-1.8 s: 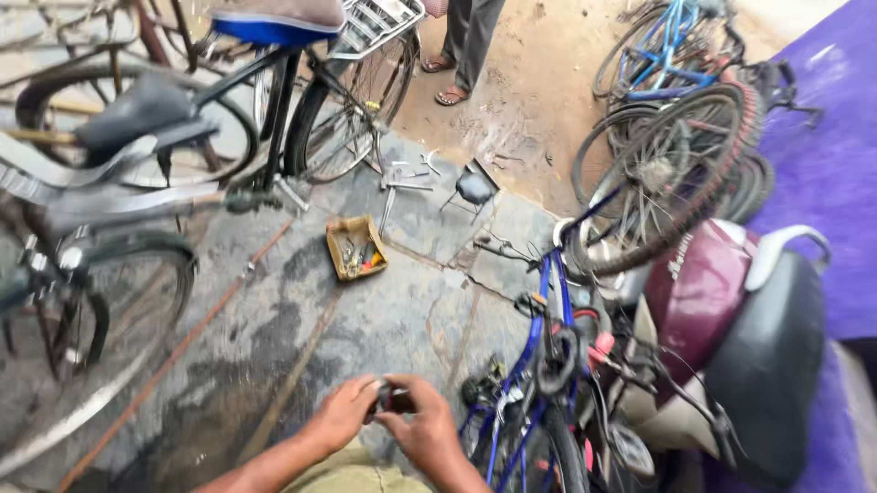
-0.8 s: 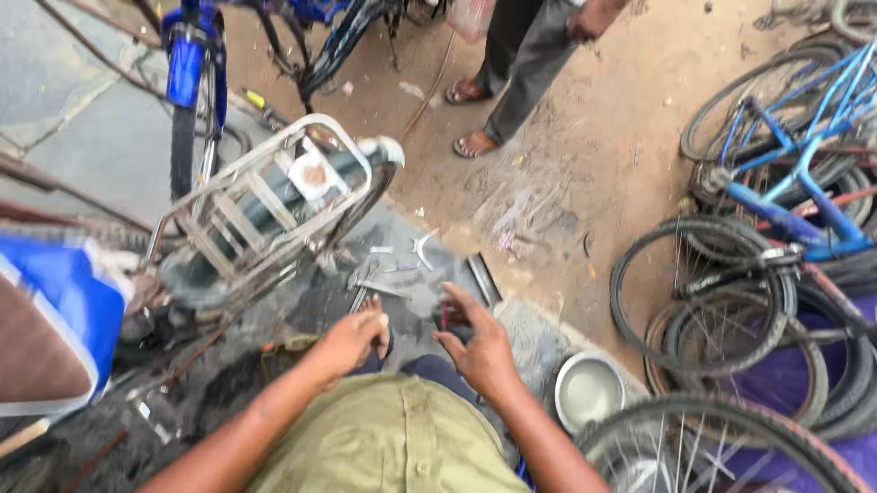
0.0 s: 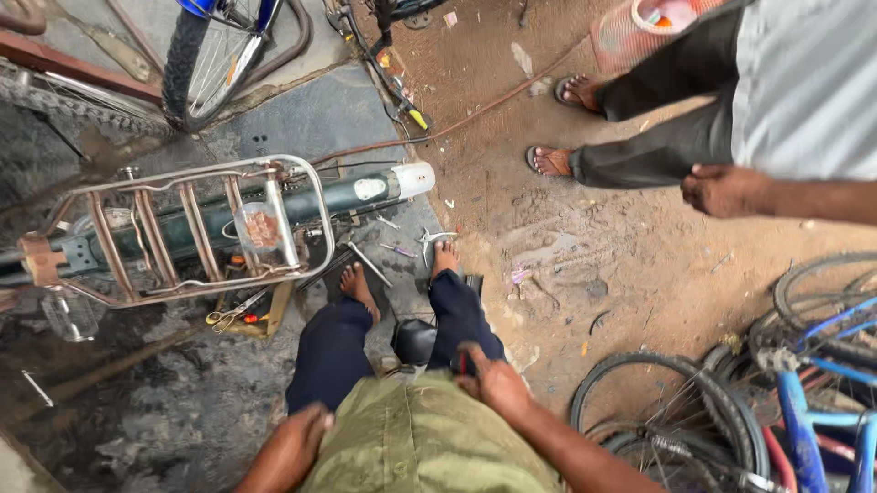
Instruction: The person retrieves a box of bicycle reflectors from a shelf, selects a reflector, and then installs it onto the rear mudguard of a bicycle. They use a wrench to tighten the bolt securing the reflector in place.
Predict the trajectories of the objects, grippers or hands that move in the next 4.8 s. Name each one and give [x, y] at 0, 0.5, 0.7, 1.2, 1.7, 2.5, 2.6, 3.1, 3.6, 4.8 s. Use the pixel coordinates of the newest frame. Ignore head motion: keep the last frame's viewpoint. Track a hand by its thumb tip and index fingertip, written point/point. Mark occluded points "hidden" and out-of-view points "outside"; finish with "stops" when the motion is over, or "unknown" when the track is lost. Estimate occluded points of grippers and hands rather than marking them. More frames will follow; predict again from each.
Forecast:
round red reflector with black housing: [463, 363] [450, 197] [430, 181] [424, 186] [422, 195] [423, 188] [422, 189] [421, 187] hidden hidden
left hand: [340, 383]/[334, 382] [388, 276]/[386, 268] [399, 232]/[397, 219] [402, 224]/[401, 217] [400, 226]/[399, 220] [383, 220]/[386, 219] [376, 228]/[380, 229] [382, 221]/[378, 214] [394, 205]/[396, 208] [396, 221]/[369, 201]
right hand: [463, 389]/[469, 357] [447, 212]/[447, 187] [433, 190]/[430, 169] [421, 202]/[423, 177] [406, 217]/[424, 180] [409, 206]/[421, 174] [414, 201]/[421, 176] [420, 195]/[422, 174] [403, 192]/[401, 180] [422, 183]/[425, 160]

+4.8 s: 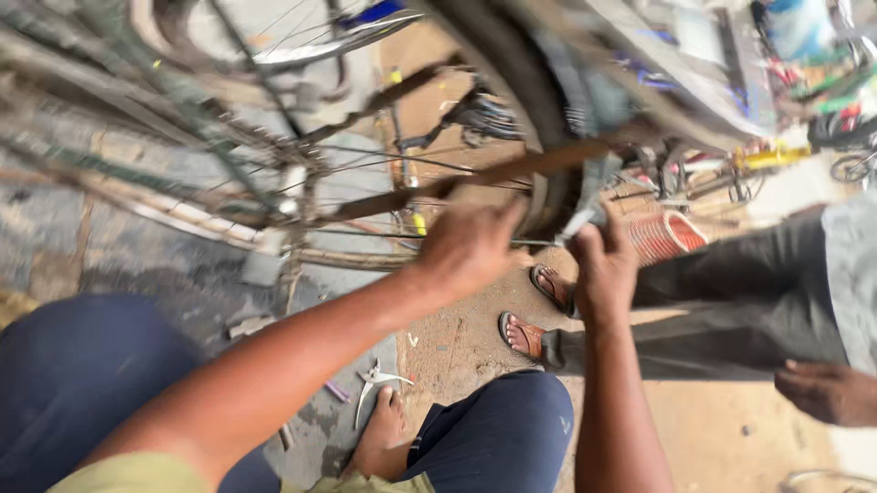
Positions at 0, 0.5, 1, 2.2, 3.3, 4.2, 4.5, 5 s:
round red reflector with black housing: hidden [567, 218] [544, 199] [564, 197] [603, 219] [594, 218] [585, 215] [591, 223]
left hand: [533, 263]/[523, 201] [540, 267]/[521, 209] [510, 245]/[525, 196] [503, 243]/[522, 201] [502, 257]/[488, 224] [544, 245]/[523, 211] [545, 248]/[513, 217] [480, 331]/[460, 323]
right hand: [587, 225]/[596, 198] [566, 214]/[560, 208] [546, 199]/[537, 197] [571, 200]/[557, 191] [581, 232]/[612, 191] [638, 144]/[558, 147] [621, 147]/[549, 149] [663, 177]/[618, 197]

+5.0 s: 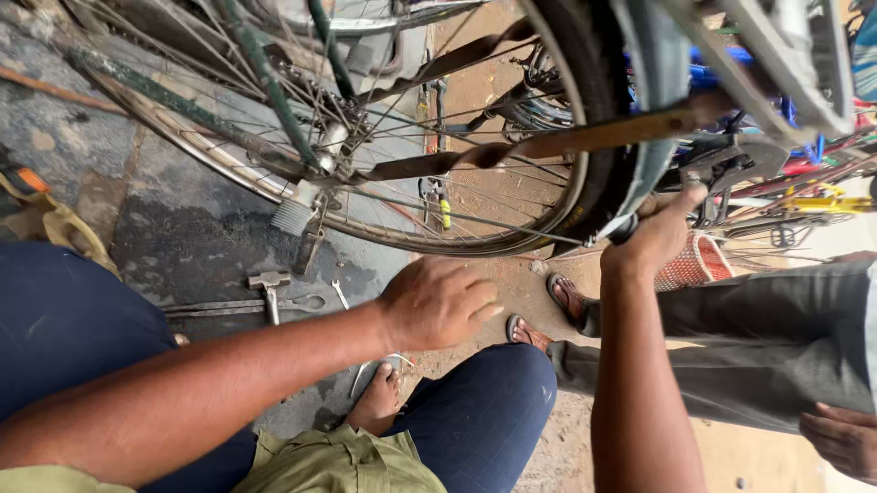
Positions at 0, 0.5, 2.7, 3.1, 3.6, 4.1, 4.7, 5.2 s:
round red reflector with black housing: [623, 227] [627, 230] hidden [620, 220] [606, 219] [601, 226] [598, 223] [597, 220]
left hand: [493, 312]/[475, 302] [421, 305]/[419, 298] [120, 257]/[92, 267] [444, 290]/[446, 283] [603, 237]/[605, 230] [589, 230]/[585, 227] [586, 230]/[578, 227] [598, 242]/[604, 239]
right hand: [709, 191]/[657, 206] [599, 246]/[627, 226] [600, 251]/[615, 246] [625, 247]/[634, 227] [630, 250]/[633, 222] [604, 268]/[634, 232] [593, 277]/[633, 232] [630, 261]/[633, 229]

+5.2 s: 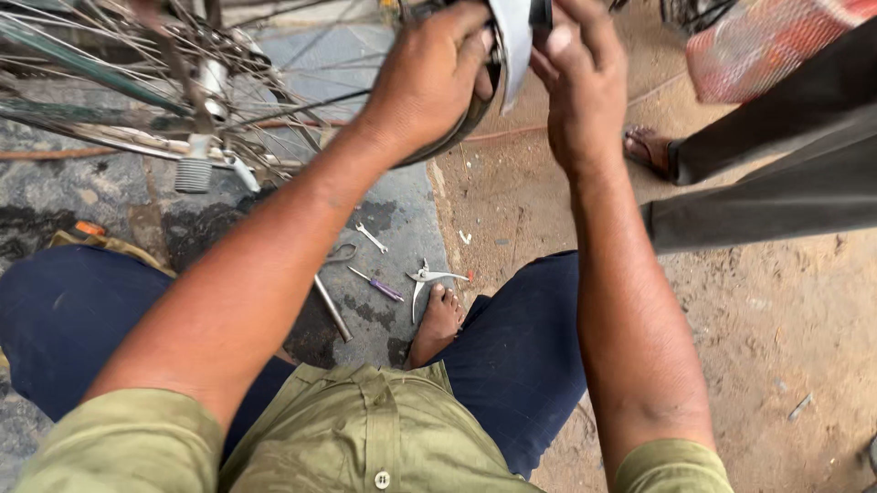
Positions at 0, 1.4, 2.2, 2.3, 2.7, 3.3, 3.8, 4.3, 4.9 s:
round red reflector with black housing: [541, 14] [543, 13] [608, 10] [615, 5] [625, 2] outside [643, 8] [630, 12] [615, 8]
left hand: [491, 34]/[504, 27] [418, 186]/[421, 174] [364, 76]/[349, 70] [369, 81]/[352, 77] [401, 112]/[403, 111] [526, 39]/[537, 50] [536, 15]/[530, 43] [535, 23]/[535, 44] [549, 25]/[550, 41]
right hand: [559, 40]/outside [429, 182]/[427, 190] [549, 13]/outside [542, 8]/outside [531, 4]/outside [542, 15]/outside [568, 21]/[558, 14] [560, 14]/[550, 8] [555, 11]/[547, 1]

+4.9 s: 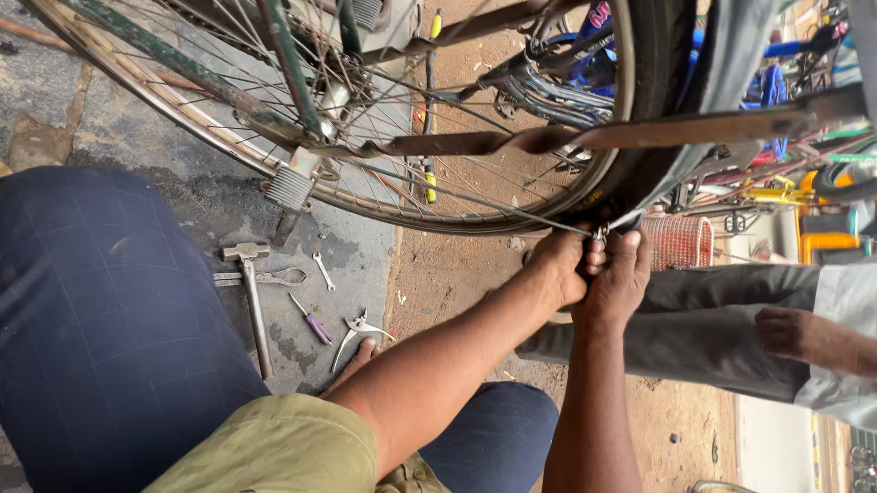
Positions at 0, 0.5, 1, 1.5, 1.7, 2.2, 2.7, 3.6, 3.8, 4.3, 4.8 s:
round red reflector with black housing: [630, 226] [611, 219] [601, 209] [598, 203] [594, 206] [586, 194] stops
left hand: [597, 217]/[597, 229] [597, 212]/[590, 229] [592, 208]/[585, 225] [585, 210]/[586, 224] [577, 207]/[576, 221] [572, 203]/[571, 219] [574, 201]/[571, 220] [573, 205]/[573, 221] stops
right hand: [635, 233]/[624, 219] [634, 236]/[635, 210] [639, 235]/[636, 208] [644, 227]/[643, 202] [646, 217]/[634, 217] [664, 177]/[630, 214] [658, 211]/[630, 232] [631, 236]/[651, 198] [631, 230]/[643, 194] stops

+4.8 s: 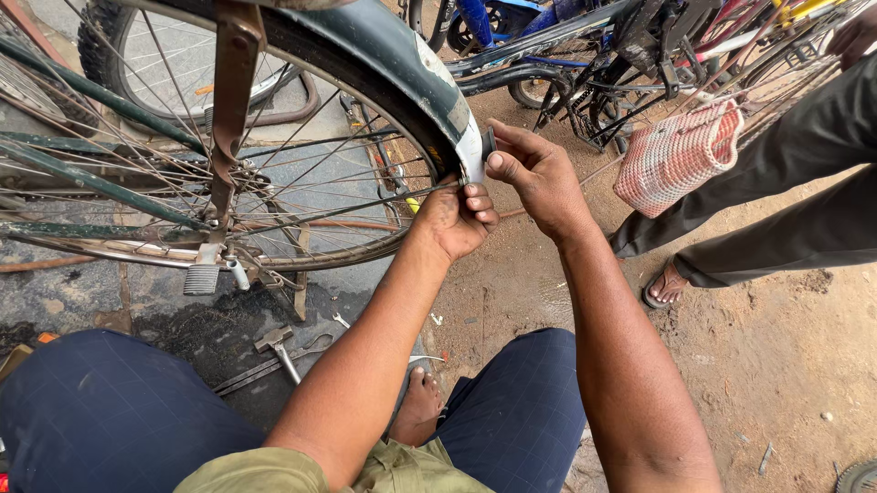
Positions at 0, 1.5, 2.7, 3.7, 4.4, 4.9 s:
left hand: [465, 165]/[471, 173] [467, 153]/[480, 169] [462, 152]/[476, 167] [455, 165]/[450, 166] [454, 158]/[456, 163] [454, 155]/[450, 156]

